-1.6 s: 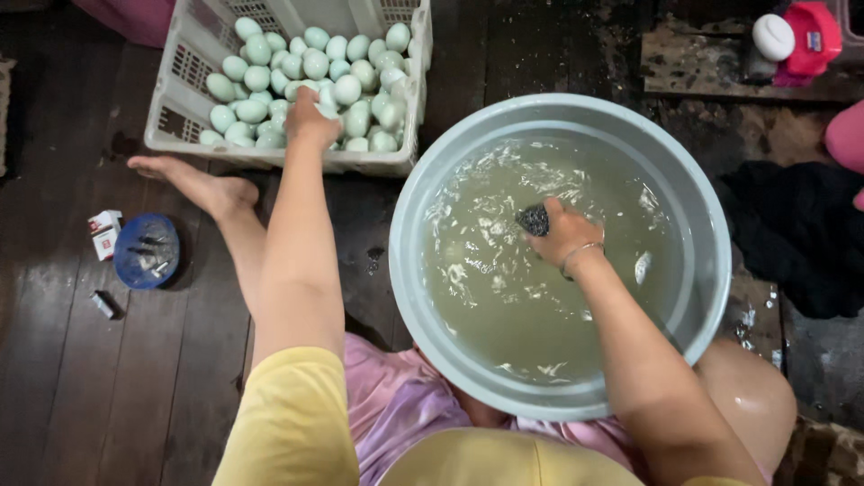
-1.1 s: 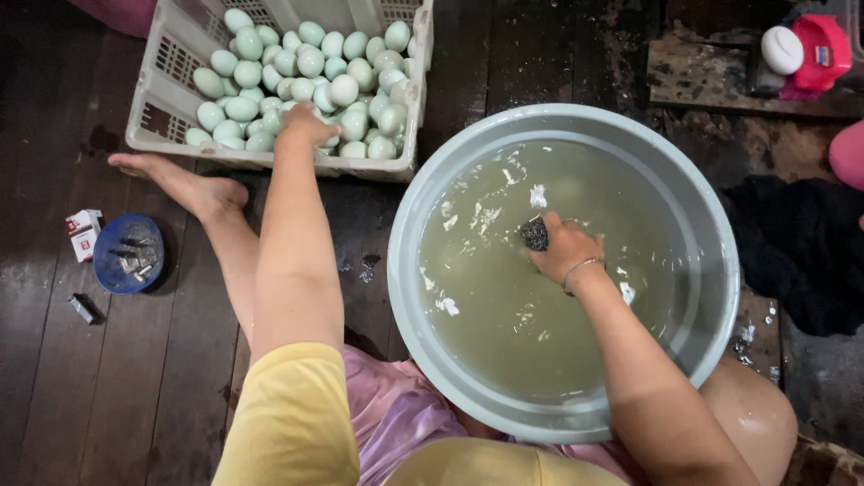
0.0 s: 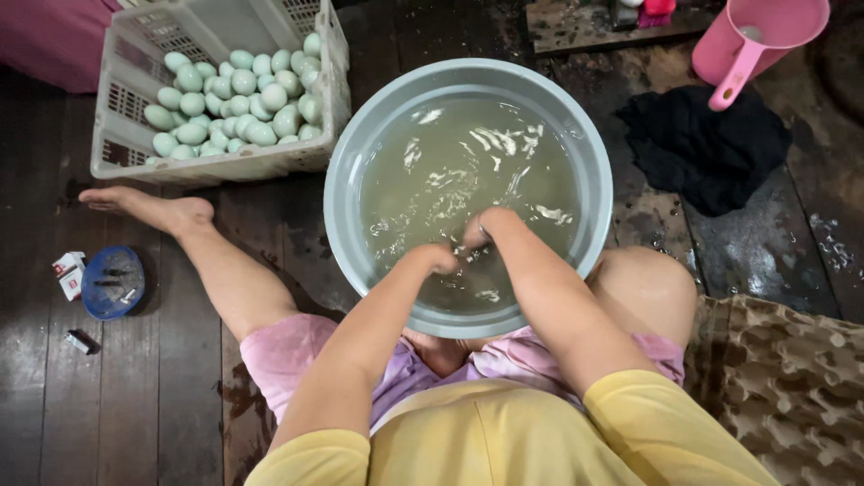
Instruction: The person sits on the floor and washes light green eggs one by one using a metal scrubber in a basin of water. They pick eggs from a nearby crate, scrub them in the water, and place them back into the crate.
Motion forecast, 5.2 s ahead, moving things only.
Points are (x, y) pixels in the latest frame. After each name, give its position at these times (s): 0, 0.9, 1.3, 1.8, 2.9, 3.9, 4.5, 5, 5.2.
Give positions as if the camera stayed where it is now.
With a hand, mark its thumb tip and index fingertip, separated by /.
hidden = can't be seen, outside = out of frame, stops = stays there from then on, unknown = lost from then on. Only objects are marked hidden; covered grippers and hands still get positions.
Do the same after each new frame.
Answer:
metal wire scrubber: (467, 247) (475, 156) (468, 141) (448, 153) (438, 150) (451, 138) (476, 137) (452, 143) (466, 135)
light green egg: hidden hidden (470, 181) hidden hidden (436, 171) (435, 167) (439, 174) (444, 176)
left hand: (457, 267)/(455, 272) (465, 160)/(483, 169) (457, 156)/(467, 159) (447, 145)/(460, 147) (429, 142)/(446, 145) (431, 143)/(448, 150) (418, 149)/(441, 159) (431, 136)/(447, 145) (440, 152)/(443, 159)
right hand: (462, 255)/(475, 247) (456, 159)/(490, 145) (436, 140)/(491, 131) (423, 164)/(455, 144) (424, 148)/(453, 133) (429, 147)/(448, 128) (452, 142)/(496, 134) (431, 156)/(449, 135) (457, 143)/(473, 132)

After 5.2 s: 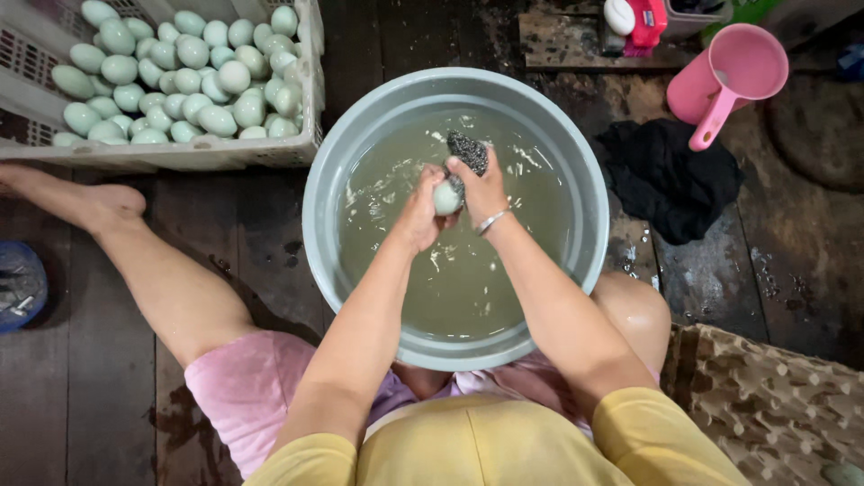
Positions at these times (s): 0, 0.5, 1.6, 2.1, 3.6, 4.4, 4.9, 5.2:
metal wire scrubber: (468, 154) (477, 176) (460, 156) (471, 161) (454, 162) (458, 161) (464, 157) (468, 154)
left hand: (443, 171)/(445, 179) (435, 166)/(442, 166) (437, 177)/(441, 180) (440, 171)/(436, 176) (435, 174)/(457, 172) (433, 164)/(455, 189) stops
right hand: (460, 162)/(476, 151) (473, 194)/(484, 168) (438, 166)/(461, 141) (457, 180)/(479, 144) (447, 166)/(458, 162) (436, 164)/(458, 147) (437, 169)/(461, 150) (445, 160)/(466, 146)

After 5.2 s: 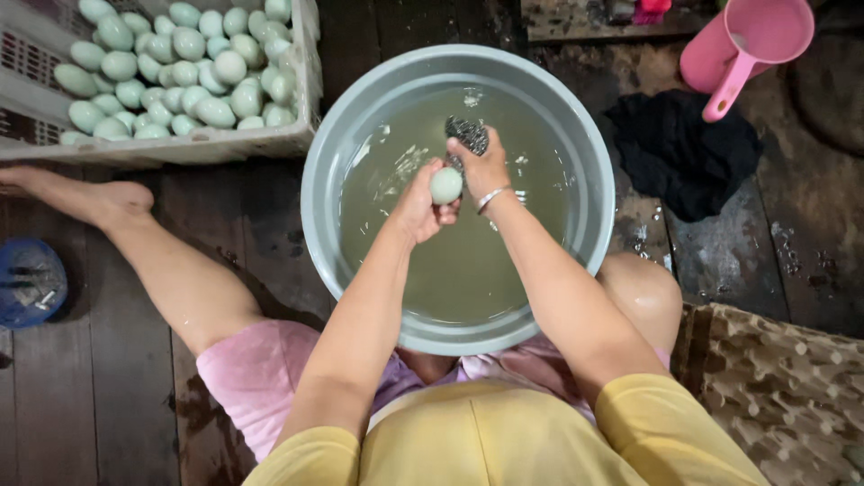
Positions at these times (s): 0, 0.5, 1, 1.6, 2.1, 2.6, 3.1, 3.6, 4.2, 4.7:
metal wire scrubber: (467, 135) (458, 143) (451, 150) (438, 161) (467, 141) (443, 162) (462, 149) (461, 156) (477, 142) (469, 148)
light green egg: (445, 185) (419, 170) (435, 184) (443, 187) (450, 188) (433, 190) (444, 187) (428, 183) (444, 191) (444, 196)
left hand: (440, 155)/(454, 177) (402, 149)/(418, 156) (432, 148)/(457, 167) (427, 160)/(451, 168) (446, 163)/(462, 187) (424, 149)/(446, 169) (437, 157)/(448, 171) (391, 158)/(428, 165) (441, 159)/(458, 185) (441, 169)/(454, 180)
right hand: (443, 142)/(465, 127) (439, 150)/(479, 126) (431, 159)/(456, 134) (418, 175)/(446, 139) (446, 154)/(466, 138) (418, 171)/(445, 147) (440, 153)/(463, 136) (440, 160)/(479, 143) (454, 144)/(472, 140) (447, 160)/(477, 142)

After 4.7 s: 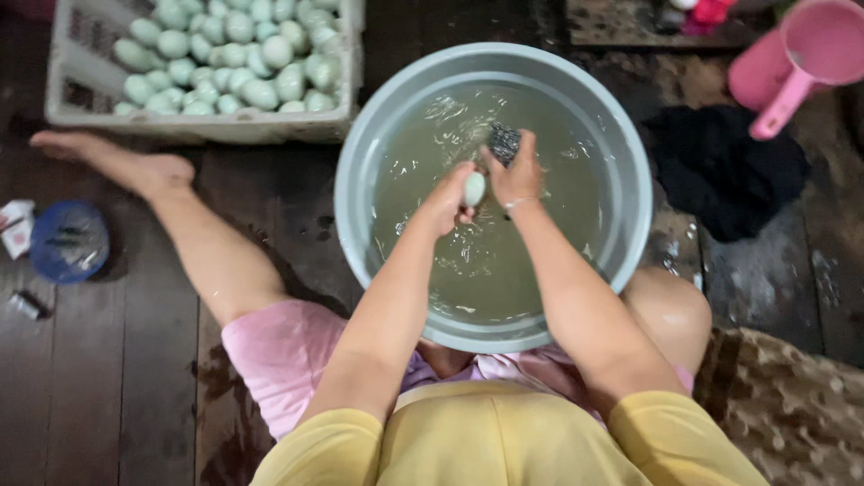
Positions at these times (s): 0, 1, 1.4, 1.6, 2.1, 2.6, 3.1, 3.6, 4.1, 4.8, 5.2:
metal wire scrubber: (502, 143) (480, 158) (477, 162) (477, 162) (489, 166) (483, 195) (465, 206) (520, 143) (476, 148) (483, 144) (503, 159)
light green egg: (473, 189) hidden hidden hidden hidden (198, 80) (198, 80) (198, 80) (198, 80) (198, 80) hidden
left hand: (472, 162)/(484, 174) (219, 63)/(182, 35) (226, 78)/(194, 60) (210, 77)/(184, 59) (217, 45)/(190, 13) (440, 219)/(437, 224) (447, 277)/(440, 271) (446, 150)/(458, 157) (460, 148)/(470, 154) (460, 145)/(468, 150) (455, 139)/(452, 147)
right hand: (479, 153)/(510, 137) (466, 173)/(489, 149) (467, 176)/(486, 151) (468, 178)/(485, 149) (479, 183)/(495, 149) (470, 202)/(490, 201) (463, 224)/(469, 216) (497, 144)/(536, 133) (483, 138)/(510, 133) (463, 146)/(495, 131) (503, 175)/(511, 141)

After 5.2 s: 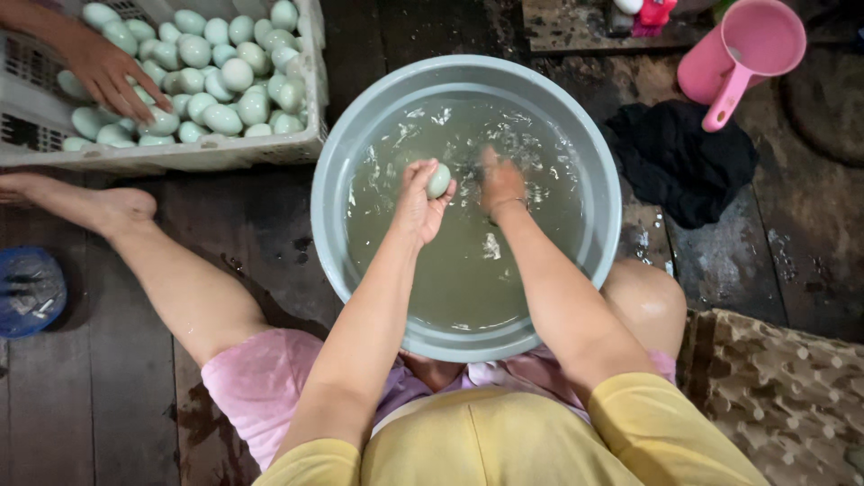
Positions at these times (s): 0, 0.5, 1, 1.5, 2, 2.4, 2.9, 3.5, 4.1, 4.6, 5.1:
metal wire scrubber: (478, 173) (463, 147) (450, 158) (469, 155) (448, 169) (460, 151) (460, 162) (473, 147) (451, 169) (463, 158) (471, 160)
light green egg: (436, 180) (444, 187) (438, 185) (433, 182) (439, 188) (444, 194) (432, 180) (451, 195) (443, 193) (437, 192) (438, 187)
left hand: (431, 159)/(429, 166) (431, 162)/(449, 166) (429, 151)/(451, 158) (416, 159)/(426, 171) (432, 156)/(455, 172) (437, 163)/(454, 179) (413, 151)/(434, 165) (445, 163)/(455, 176) (428, 167)/(441, 173) (429, 172)/(445, 181) (424, 171)/(433, 175)
right hand: (479, 188)/(484, 155) (444, 159)/(473, 136) (460, 154)/(477, 141) (455, 163)/(476, 155) (429, 179)/(454, 148) (444, 164)/(464, 144) (443, 166)/(483, 148) (458, 158)/(488, 141) (434, 178)/(455, 155) (450, 169)/(469, 148) (458, 181)/(482, 143)

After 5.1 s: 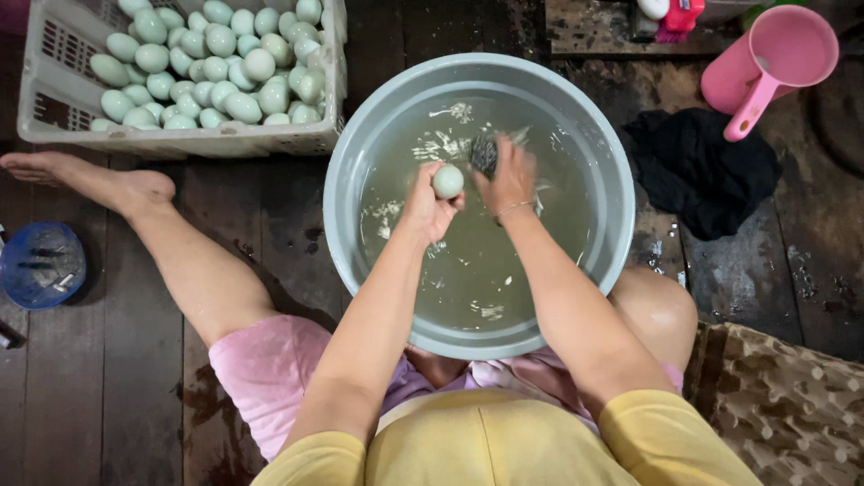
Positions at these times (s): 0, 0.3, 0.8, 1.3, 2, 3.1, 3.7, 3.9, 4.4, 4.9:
metal wire scrubber: (483, 155) (470, 158) (471, 148) (483, 153) (475, 163) (486, 152) (480, 150) (460, 168) (487, 152) (475, 156)
left hand: (436, 164)/(444, 168) (426, 161)/(449, 163) (441, 159)/(447, 167) (424, 161)/(442, 164) (437, 164)/(443, 167) (446, 160)/(465, 173) (448, 159)/(466, 181) (444, 150)/(465, 174) (448, 161)/(468, 181) (450, 171)/(466, 189)
right hand: (469, 176)/(495, 138) (454, 165)/(475, 151) (453, 157)/(480, 135) (471, 152)/(501, 142) (461, 160)/(484, 156) (465, 159)/(494, 135) (460, 150)/(482, 138) (433, 180)/(465, 150) (471, 167)/(499, 138) (454, 157)/(473, 150)

